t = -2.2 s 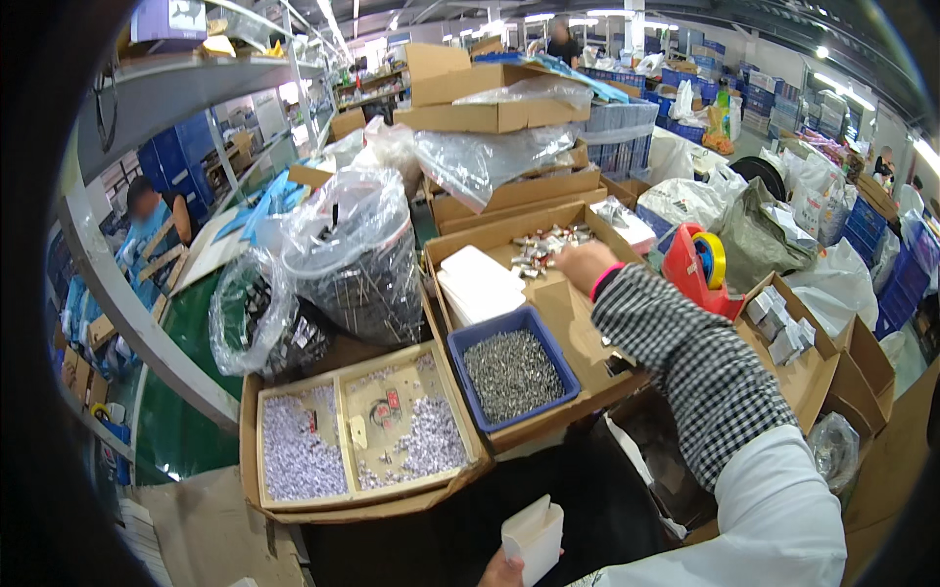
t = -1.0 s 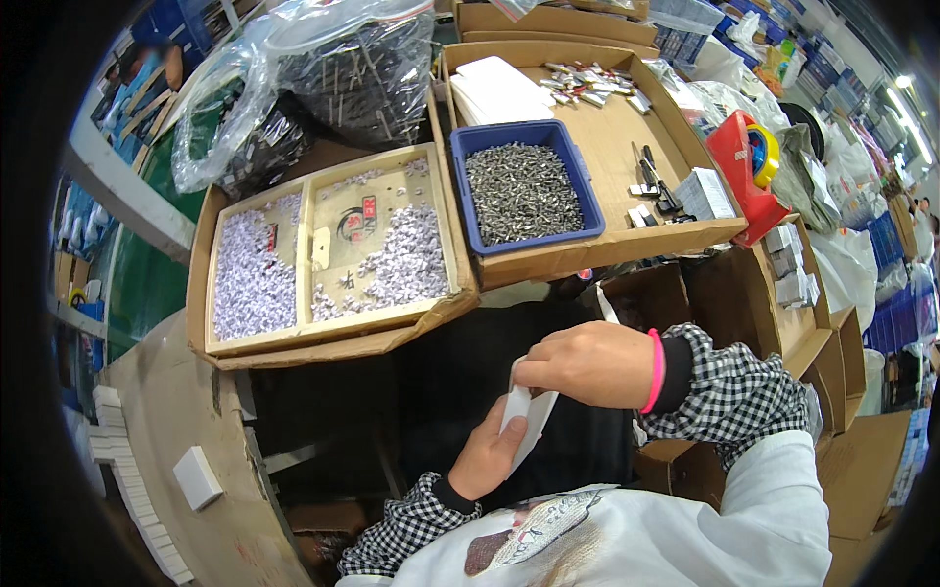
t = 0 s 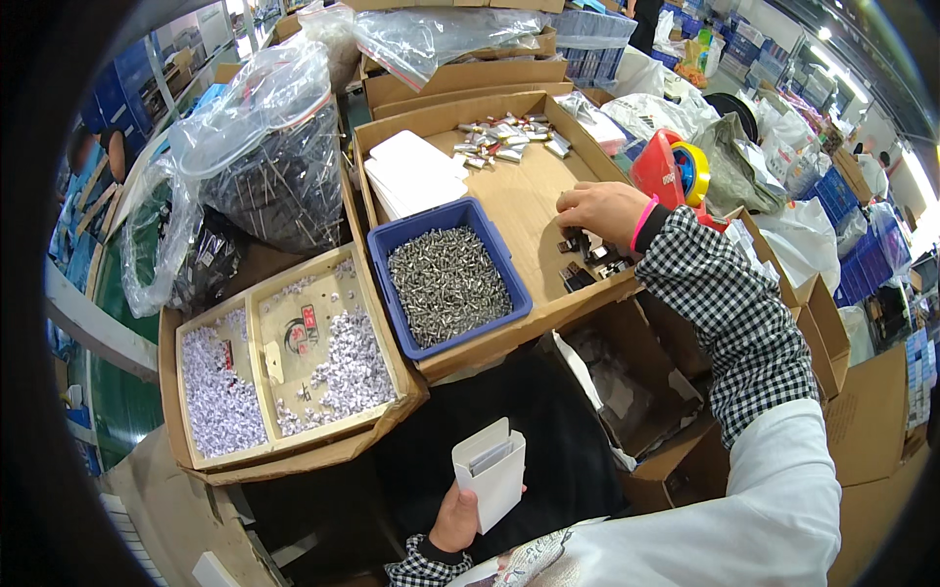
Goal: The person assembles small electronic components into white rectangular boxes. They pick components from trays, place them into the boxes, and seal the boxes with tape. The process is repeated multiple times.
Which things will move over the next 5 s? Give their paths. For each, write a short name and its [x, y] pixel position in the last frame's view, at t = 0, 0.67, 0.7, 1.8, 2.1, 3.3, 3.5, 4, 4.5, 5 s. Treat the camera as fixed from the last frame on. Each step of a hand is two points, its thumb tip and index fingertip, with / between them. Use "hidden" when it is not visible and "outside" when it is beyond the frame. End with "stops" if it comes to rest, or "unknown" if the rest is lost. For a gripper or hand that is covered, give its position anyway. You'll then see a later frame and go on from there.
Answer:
white cardboard box: [492, 475] [480, 479] [480, 479] [500, 499] [502, 502] [451, 489] [448, 490] [449, 489] [438, 492] [405, 499]
folded leaflet with small silver battery: [489, 458] [480, 459] [480, 459] [489, 469] [491, 472] [446, 475] [442, 475] [444, 474] [431, 477] [393, 482]
small black screwdriver: [554, 232] [541, 243] stops
pinch of small white plastic parts: hidden hidden hidden hidden hidden hidden hidden [339, 307] [260, 339] [242, 351]
left hand: [461, 488]/[500, 452] [451, 494]/[487, 450] [450, 493]/[489, 451] [456, 496]/[523, 462] [449, 504]/[523, 465] [395, 510]/[474, 453] [390, 509]/[472, 453] [393, 509]/[471, 452] [385, 517]/[458, 457] [352, 522]/[422, 460]
right hand: [577, 224]/[569, 225] [584, 246]/[581, 238] [583, 244]/[581, 235] [512, 470]/[492, 463] [475, 480]/[442, 477] [359, 311]/[353, 309] [352, 316]/[350, 307] [338, 302]/[337, 296] [263, 338]/[263, 328] [245, 347]/[249, 337]

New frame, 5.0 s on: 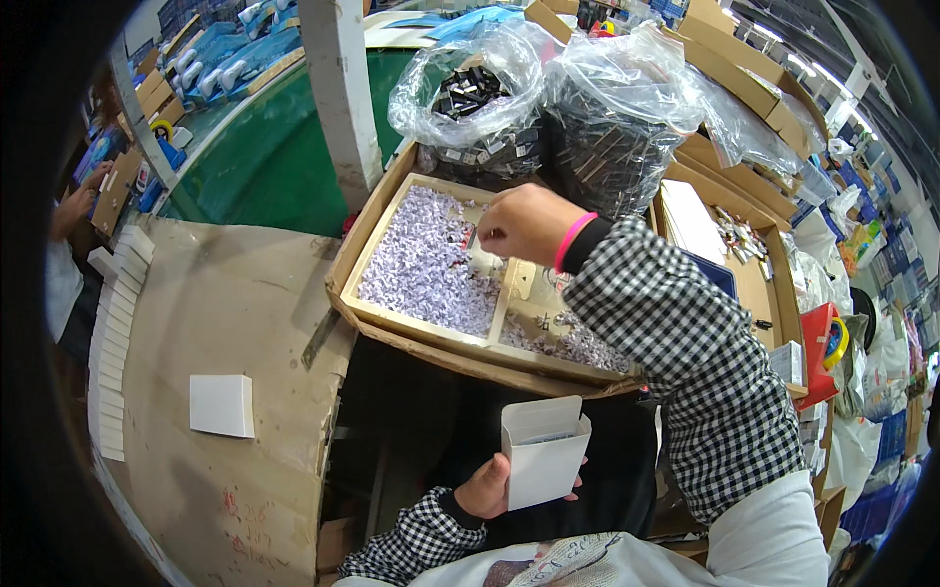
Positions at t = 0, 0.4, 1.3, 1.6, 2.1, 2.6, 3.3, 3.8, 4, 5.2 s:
white cardboard box: [545, 456] [544, 452] [533, 432] [569, 443] [622, 458] [615, 460] [618, 458] [616, 453] [618, 452] [585, 514]
pinch of small white plastic parts: [480, 244] [485, 237] [509, 274] [584, 400] hidden hidden hidden hidden hidden hidden
pinch of small metal screws: hidden hidden hidden hidden hidden [681, 308] [680, 314] [700, 305] [674, 390] hidden
left hand: [494, 452]/[567, 433] [496, 447]/[568, 425] [481, 425]/[562, 408] [527, 437]/[588, 419] [597, 450]/[637, 440] [593, 456]/[628, 440] [598, 453]/[632, 436] [594, 448]/[630, 434] [597, 445]/[630, 433] [574, 510]/[572, 487]
right hand: [491, 243]/[495, 238] [492, 238]/[488, 230] [522, 281]/[517, 270] [603, 399]/[594, 389] [679, 403]/[672, 392] [688, 313]/[685, 308] [683, 319]/[682, 310] [704, 316]/[703, 309] [685, 392]/[683, 378] [615, 505]/[613, 498]

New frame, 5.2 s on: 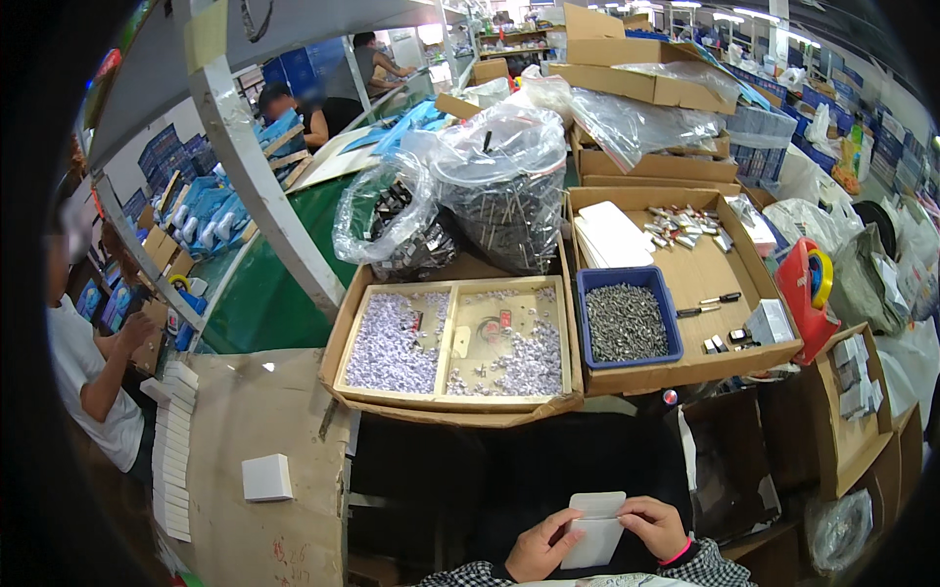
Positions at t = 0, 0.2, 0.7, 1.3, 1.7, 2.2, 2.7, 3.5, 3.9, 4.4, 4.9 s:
white cardboard box: [593, 533] [591, 528] [588, 536] [599, 530] [605, 515] [603, 520] [587, 534] [578, 528] stops
strip of clear tape: hidden hidden hidden hidden hidden hidden hidden hidden [822, 308] [834, 300] [823, 338]
left hand: [580, 530]/[576, 510] [577, 520]/[576, 512] [569, 518]/[565, 511] [587, 526]/[590, 509] [621, 541]/[591, 476] [620, 545]/[587, 483] [575, 537]/[577, 510] [565, 513]/[567, 503] stops
right hand: [622, 519]/[619, 512] [618, 513]/[619, 506] [610, 513]/[604, 506] [618, 520]/[612, 506] [612, 503]/[610, 490] [615, 506]/[608, 494] [605, 523]/[604, 506] [779, 384]/[782, 373] [833, 306]/[825, 311] [841, 301]/[834, 309] [835, 336]/[825, 336]

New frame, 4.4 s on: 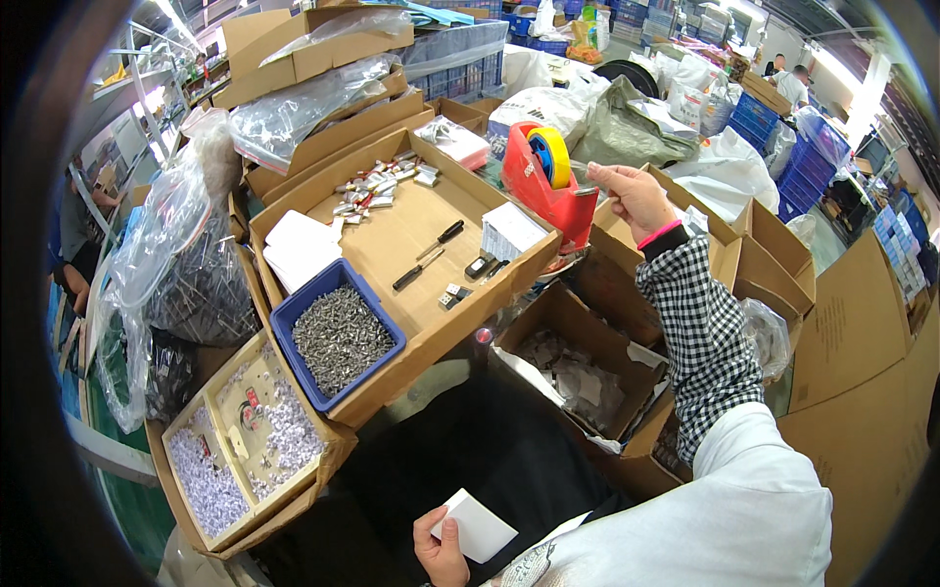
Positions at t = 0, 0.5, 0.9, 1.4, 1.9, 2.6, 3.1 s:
strip of clear tape: [583, 167] [590, 211] [567, 258] [471, 500] [461, 505] hidden hidden
left hand: [452, 521]/[446, 508] [454, 523]/[445, 510] [458, 520]/[439, 505] [472, 528]/[453, 508] [474, 533]/[445, 505] [439, 531]/[423, 512] unknown
right hand: [593, 164]/[589, 176] [604, 202]/[593, 207] [577, 260]/[564, 260] [473, 498]/[462, 471] [463, 507]/[455, 488] [482, 524]/[469, 504] [460, 529]/[446, 523]

